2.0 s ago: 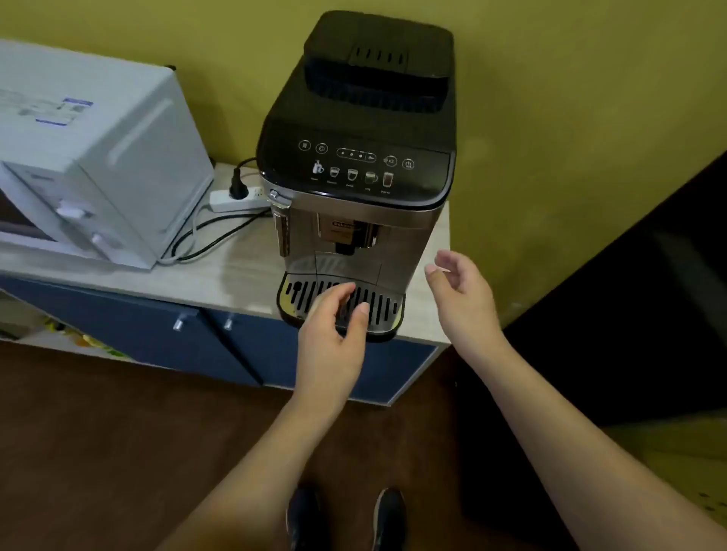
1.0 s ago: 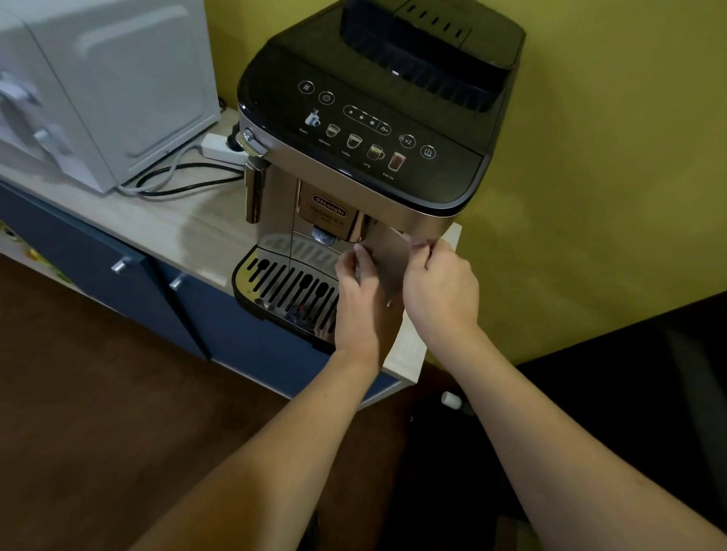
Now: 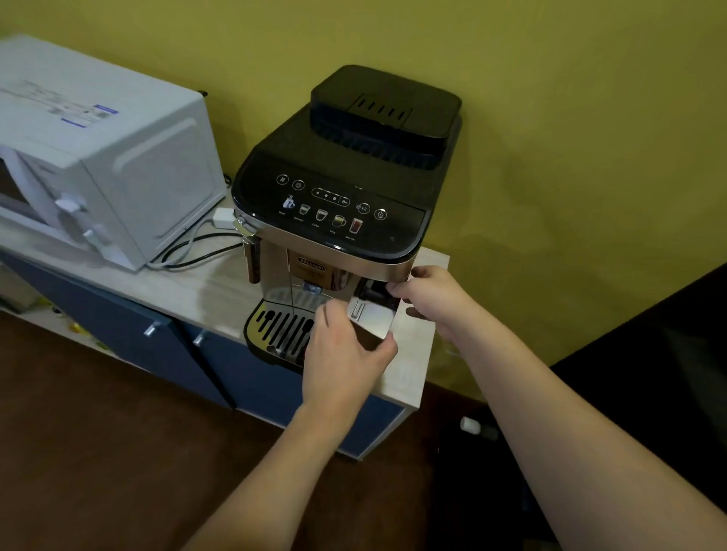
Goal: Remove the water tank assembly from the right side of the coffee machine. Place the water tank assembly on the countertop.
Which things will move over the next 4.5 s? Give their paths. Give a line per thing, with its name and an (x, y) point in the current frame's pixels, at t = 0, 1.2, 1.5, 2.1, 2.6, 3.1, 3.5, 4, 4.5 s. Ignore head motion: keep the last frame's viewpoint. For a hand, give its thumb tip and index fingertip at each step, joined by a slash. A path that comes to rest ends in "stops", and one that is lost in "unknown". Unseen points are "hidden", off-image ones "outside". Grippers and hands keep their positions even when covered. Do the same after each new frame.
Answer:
clear water tank with silver front: (374, 317) (359, 353) (352, 394) (455, 303) (438, 287) (425, 330) stops
long clear plastic tank lid: (379, 293) (367, 336) (363, 379) (474, 282) (454, 264) (454, 252) (535, 179) outside (149, 231)
left hand: (391, 331)/(351, 305) (377, 402)/(340, 371) (367, 481)/(323, 440) (476, 356)/(437, 315) (458, 311)/(421, 285) (442, 265)/(437, 263) (520, 209)/(506, 220) (284, 7)/(283, 6) (132, 259)/(125, 262)
right hand: (387, 288)/(398, 279) (374, 343)/(369, 339) (359, 392)/(363, 405) (458, 303)/(456, 299) (443, 287)/(442, 285) (454, 263)/(456, 271) (531, 190)/(539, 204) outside (158, 250)/(159, 252)

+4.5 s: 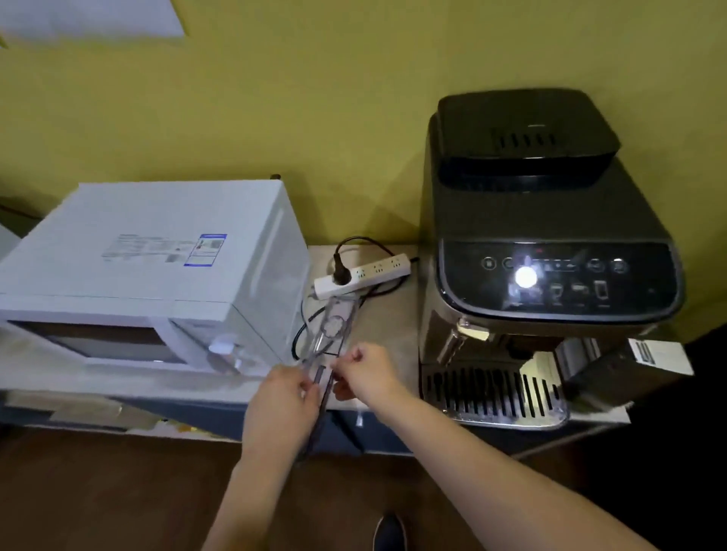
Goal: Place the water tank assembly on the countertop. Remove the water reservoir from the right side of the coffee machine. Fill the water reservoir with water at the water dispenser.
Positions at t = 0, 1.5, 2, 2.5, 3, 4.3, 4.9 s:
clear water tank with silver front: (622, 366) (622, 366) (618, 301) outside outside outside outside
long clear plastic tank lid: (326, 352) (380, 358) (380, 358) (380, 358) (380, 358) hidden hidden
left hand: (315, 383)/(313, 391) (686, 398)/(644, 359) (682, 358)/(623, 339) outside outside outside outside
right hand: (333, 364)/(341, 369) (710, 386)/(688, 375) (652, 305)/(596, 280) outside/(721, 323) outside outside outside

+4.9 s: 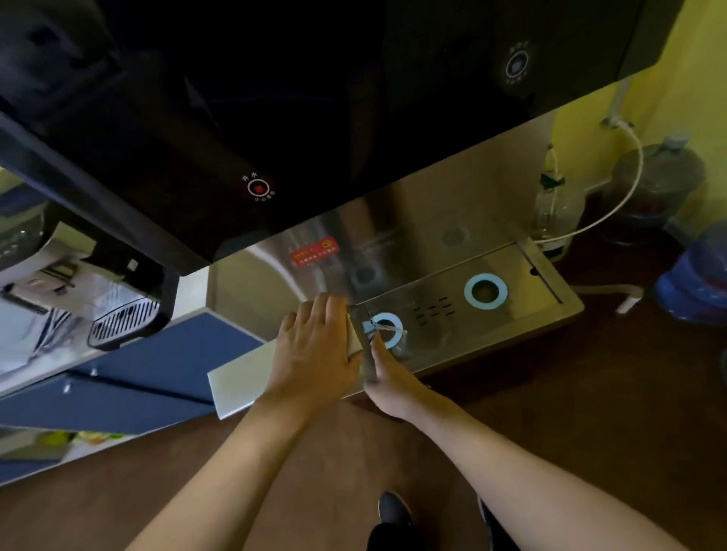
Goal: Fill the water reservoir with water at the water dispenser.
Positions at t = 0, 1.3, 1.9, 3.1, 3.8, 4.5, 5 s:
clear water tank with silver front: (324, 358) (325, 339) (403, 302) (469, 223) (464, 224) stops
left hand: (357, 346)/(346, 306) (358, 343)/(364, 309) (397, 317)/(357, 277) (446, 237)/(390, 209) stops
right hand: (362, 374)/(366, 333) (369, 373)/(367, 326) (455, 312)/(452, 273) (543, 189)/(526, 143) (541, 159)/(532, 55) (541, 162)/(536, 52) (538, 162)/(538, 50)

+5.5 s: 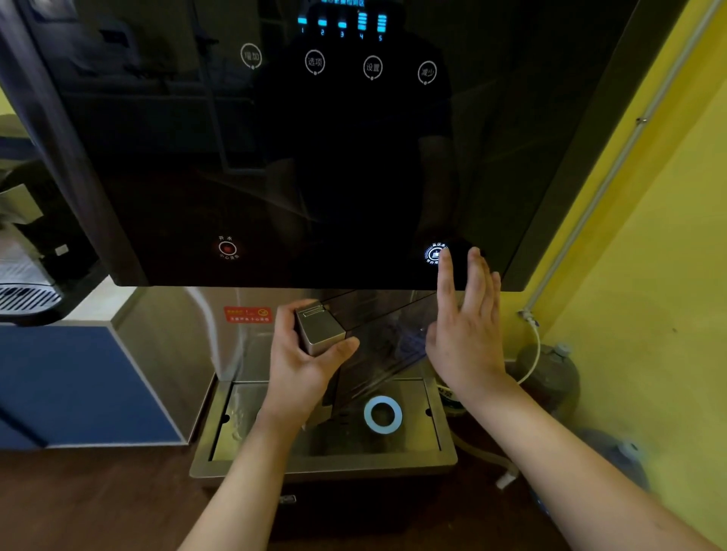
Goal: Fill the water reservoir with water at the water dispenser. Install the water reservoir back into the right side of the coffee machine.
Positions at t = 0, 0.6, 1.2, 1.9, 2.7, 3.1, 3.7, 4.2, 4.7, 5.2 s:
clear water tank with silver front: (368, 344) (367, 345) (367, 343) (369, 344) (223, 393) outside outside (50, 228) (85, 224) (62, 224)
left hand: (357, 341)/(320, 302) (352, 345)/(320, 305) (353, 344)/(321, 304) (358, 345)/(324, 304) (179, 407)/(162, 359) outside outside (36, 256)/(15, 239) (85, 251)/(58, 241) (24, 277)/(34, 259)
right hand: (438, 320)/(449, 252) (441, 319)/(448, 252) (436, 321)/(449, 252) (430, 314)/(436, 263) (246, 389)/(233, 321) outside (21, 302)/(4, 272) (93, 227)/(72, 227) (114, 223)/(83, 221) (81, 237)/(83, 209)

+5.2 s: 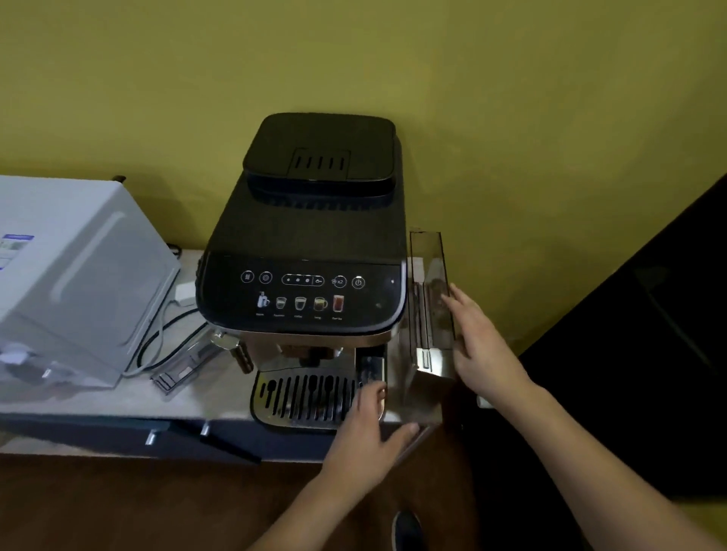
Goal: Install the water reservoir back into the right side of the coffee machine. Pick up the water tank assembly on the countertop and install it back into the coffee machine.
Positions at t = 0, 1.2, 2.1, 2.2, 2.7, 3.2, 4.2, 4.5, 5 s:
clear water tank with silver front: (429, 324) hidden (441, 339) (441, 339) (441, 339) (441, 339) (443, 320) (444, 311) (462, 399)
long clear plastic tank lid: (187, 361) (137, 328) (476, 188) (501, 204) (443, 279) (441, 279) (438, 288) (440, 288) (461, 373)
left hand: (417, 424)/(389, 374) (136, 398)/(117, 382) (487, 292)/(420, 268) (518, 295)/(453, 276) (468, 327)/(424, 313) (459, 326)/(420, 314) (458, 337)/(414, 325) (461, 341)/(423, 335) (469, 466)/(425, 443)
right hand: (454, 341)/(441, 291) (148, 343)/(160, 333) (482, 215)/(488, 202) (507, 224)/(508, 214) (451, 279)/(461, 289) (446, 279)/(454, 283) (440, 289)/(447, 290) (441, 292)/(440, 300) (465, 379)/(469, 403)

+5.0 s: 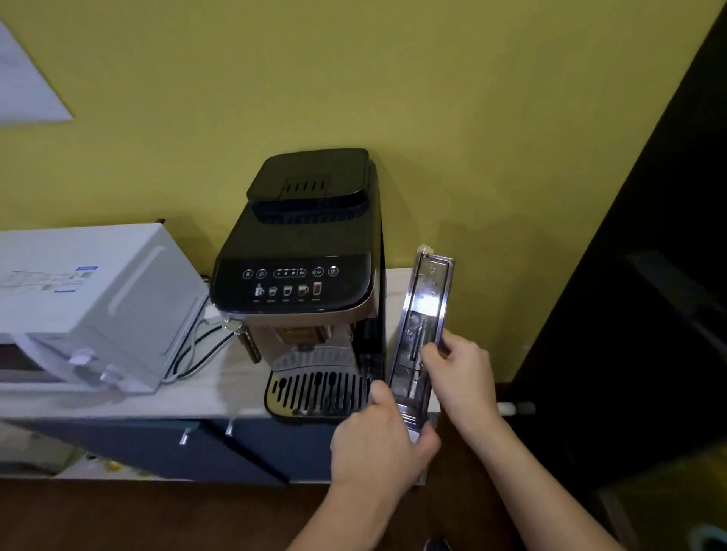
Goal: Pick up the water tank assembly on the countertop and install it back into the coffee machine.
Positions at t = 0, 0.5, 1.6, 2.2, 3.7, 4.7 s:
clear water tank with silver front: (416, 354) (349, 470) (373, 408) (369, 400) (363, 371) (362, 407)
long clear plastic tank lid: (419, 337) (354, 437) (360, 365) (358, 361) (357, 348) (360, 324)
left hand: (432, 417)/(394, 400) (370, 537)/(328, 522) (383, 412)/(345, 416) (377, 397)/(340, 402) (379, 374)/(342, 376) (376, 359)/(345, 358)
right hand: (430, 347)/(431, 365) (366, 436)/(370, 469) (370, 356)/(365, 342) (374, 350)/(375, 325) (388, 321)/(376, 321) (378, 365)/(363, 362)

